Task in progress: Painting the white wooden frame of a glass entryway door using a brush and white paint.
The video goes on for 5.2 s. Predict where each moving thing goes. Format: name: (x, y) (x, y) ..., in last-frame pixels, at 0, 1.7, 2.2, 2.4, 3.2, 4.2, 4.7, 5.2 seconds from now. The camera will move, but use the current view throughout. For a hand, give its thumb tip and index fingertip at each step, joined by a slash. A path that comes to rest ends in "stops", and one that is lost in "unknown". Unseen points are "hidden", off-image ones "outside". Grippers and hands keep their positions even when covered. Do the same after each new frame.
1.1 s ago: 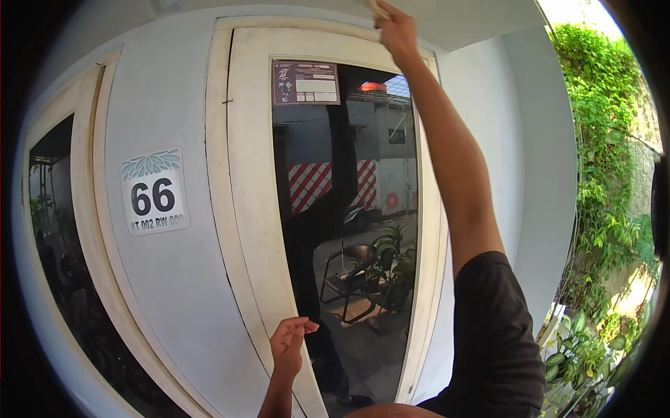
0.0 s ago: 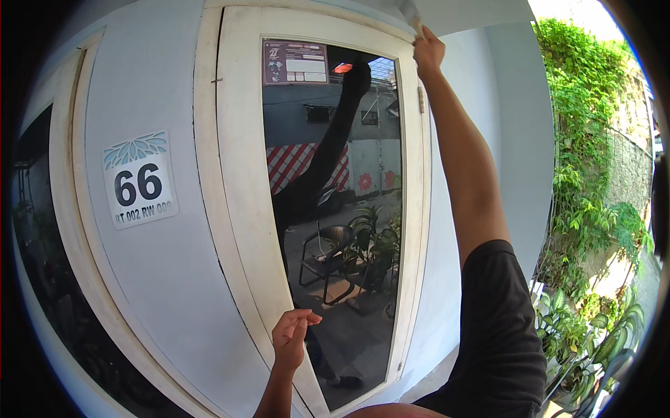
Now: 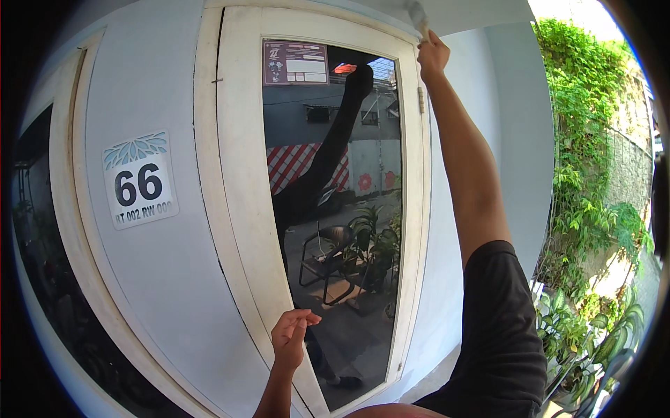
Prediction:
wooden-handled paintbrush: (421, 23) hidden (446, 23) outside (428, 33) (426, 36) (310, 6) (430, 31)
left hand: (304, 320)/(310, 312) (306, 321)/(312, 313) (304, 321)/(309, 314) (307, 321)/(312, 314) (290, 331)/(296, 324) (277, 332)/(282, 325) (285, 325)/(289, 318) (278, 331)/(282, 324)
right hand: (419, 38)/(424, 29) outside (436, 32)/(443, 26) (378, 9)/outside (424, 47)/(433, 39) (417, 48)/(424, 40) (312, 8)/outside (423, 41)/(434, 34)

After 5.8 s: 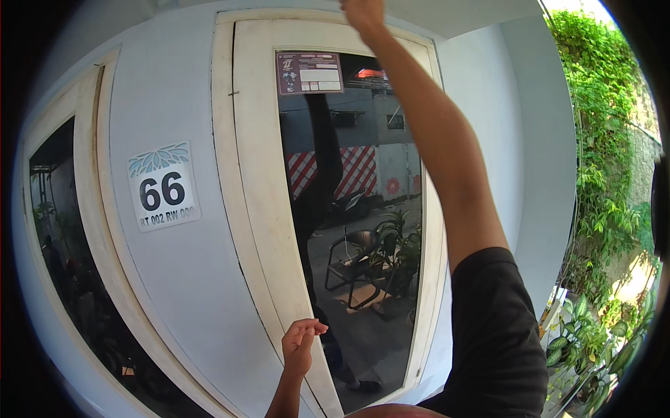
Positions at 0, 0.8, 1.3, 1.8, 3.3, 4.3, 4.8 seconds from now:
wooden-handled paintbrush: (306, 4) outside (453, 27) (497, 288) outside hidden hidden
left hand: (311, 328)/(317, 322) (316, 326)/(323, 319) (333, 330)/(340, 324) (359, 346)/(365, 340) (477, 343)/(486, 340) (560, 359)/(565, 357) (610, 359)/(613, 356)
right hand: outside (348, 4)/outside (451, 30)/(454, 20) (499, 313)/(500, 304) outside unknown

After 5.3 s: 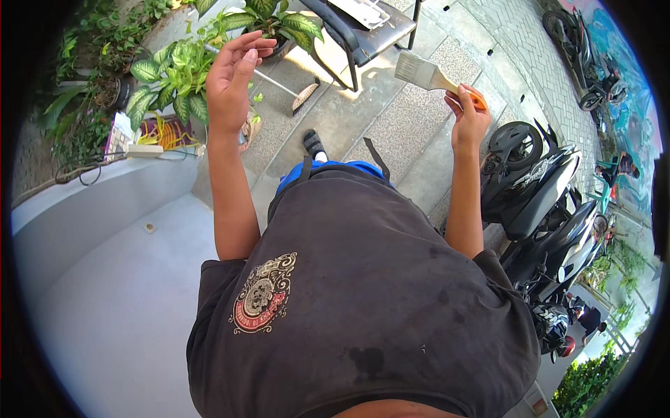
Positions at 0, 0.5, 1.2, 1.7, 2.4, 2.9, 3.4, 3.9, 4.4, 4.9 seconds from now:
wooden-handled paintbrush: (437, 79) (430, 27) outside outside outside (354, 3) (357, 4) outside outside (280, 142)
left hand: (252, 52)/(260, 35) outside outside (331, 16)/(307, 16) (329, 16)/(306, 16) (330, 16)/(307, 15) (330, 16)/(307, 16) (330, 16)/(306, 15) (320, 40)/(310, 39) (387, 268)/(366, 262)
right hand: (462, 89)/(460, 85) (454, 39)/(451, 38) outside outside outside (357, 2)/(355, 3) (362, 2)/(360, 2) outside outside (304, 113)/(296, 120)

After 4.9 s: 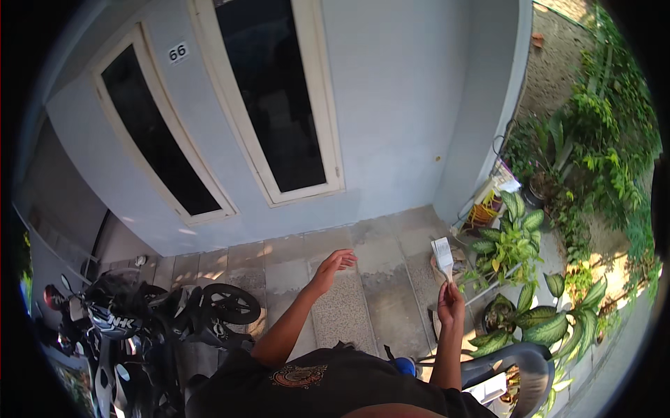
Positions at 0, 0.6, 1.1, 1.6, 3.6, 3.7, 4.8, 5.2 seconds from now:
wooden-handled paintbrush: (446, 263) (345, 201) (324, 132) (289, 27) outside outside outside outside
left hand: (341, 259)/(351, 254) (242, 235)/(258, 228) (233, 172)/(243, 168) (220, 125)/(229, 122) (209, 95)/(221, 92) stops
right hand: (453, 286)/(450, 280) (361, 217)/(355, 216) (330, 146)/(330, 141) (290, 41)/(295, 32) outside outside outside outside

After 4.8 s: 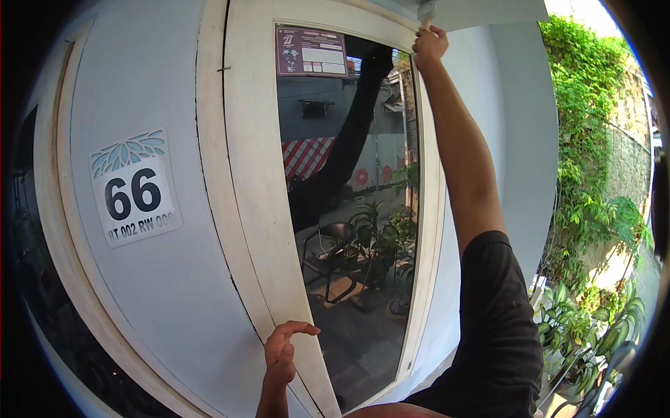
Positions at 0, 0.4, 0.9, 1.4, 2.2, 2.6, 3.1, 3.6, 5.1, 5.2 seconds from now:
wooden-handled paintbrush: (426, 17) (409, 6) outside outside outside outside outside outside (387, 13) (397, 16)
left hand: (290, 344)/(305, 325) (273, 346)/(292, 328) (250, 356)/(273, 338) (234, 364)/(258, 346) (233, 363)/(257, 346) (238, 361)/(264, 344) (241, 356)/(265, 339) (249, 356)/(273, 339) (283, 345)/(298, 325) (289, 343)/(304, 323)
right hand: (418, 29)/(427, 27) outside (380, 1)/outside outside (407, 5)/(413, 3) outside outside outside (385, 16)/(391, 12) (363, 10)/(367, 4)

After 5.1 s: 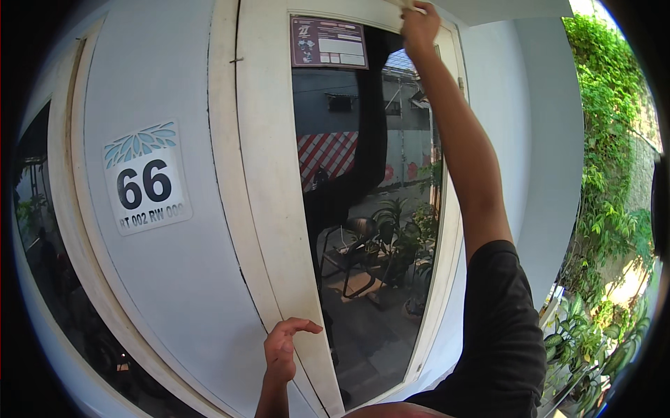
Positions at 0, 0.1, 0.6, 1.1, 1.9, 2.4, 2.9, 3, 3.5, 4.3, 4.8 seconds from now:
wooden-handled paintbrush: (408, 4) (419, 8) (461, 24) (433, 6) (458, 15) outside outside outside outside outside hidden
left hand: (287, 341)/(306, 322) (294, 339)/(312, 321) (284, 341)/(300, 322) (275, 345)/(292, 324) (289, 335)/(307, 317) (288, 342)/(308, 323) (273, 348)/(295, 328) (266, 352)/(289, 331) (236, 365)/(262, 346) (231, 367)/(259, 350) (227, 366)/(254, 349)
right hand: (406, 8)/(413, 4) (383, 1)/outside (463, 37)/(468, 37) (429, 8)/(430, 7) (459, 24)/(462, 21) (410, 0)/outside outside outside outside (407, 4)/(414, 1) outside

